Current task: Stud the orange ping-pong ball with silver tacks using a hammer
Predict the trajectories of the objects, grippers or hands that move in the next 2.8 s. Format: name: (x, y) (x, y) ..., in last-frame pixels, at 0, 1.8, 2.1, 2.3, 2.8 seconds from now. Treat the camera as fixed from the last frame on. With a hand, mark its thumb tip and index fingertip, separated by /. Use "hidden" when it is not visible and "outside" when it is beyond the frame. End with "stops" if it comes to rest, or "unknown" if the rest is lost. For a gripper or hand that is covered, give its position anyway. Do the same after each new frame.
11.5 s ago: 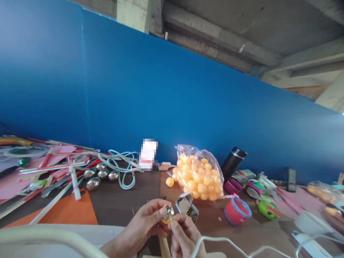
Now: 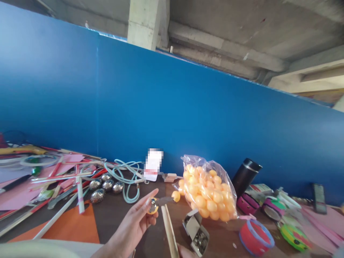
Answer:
left hand: (151, 199)/(156, 189) (153, 198)/(157, 197) (149, 196)/(153, 195) stops

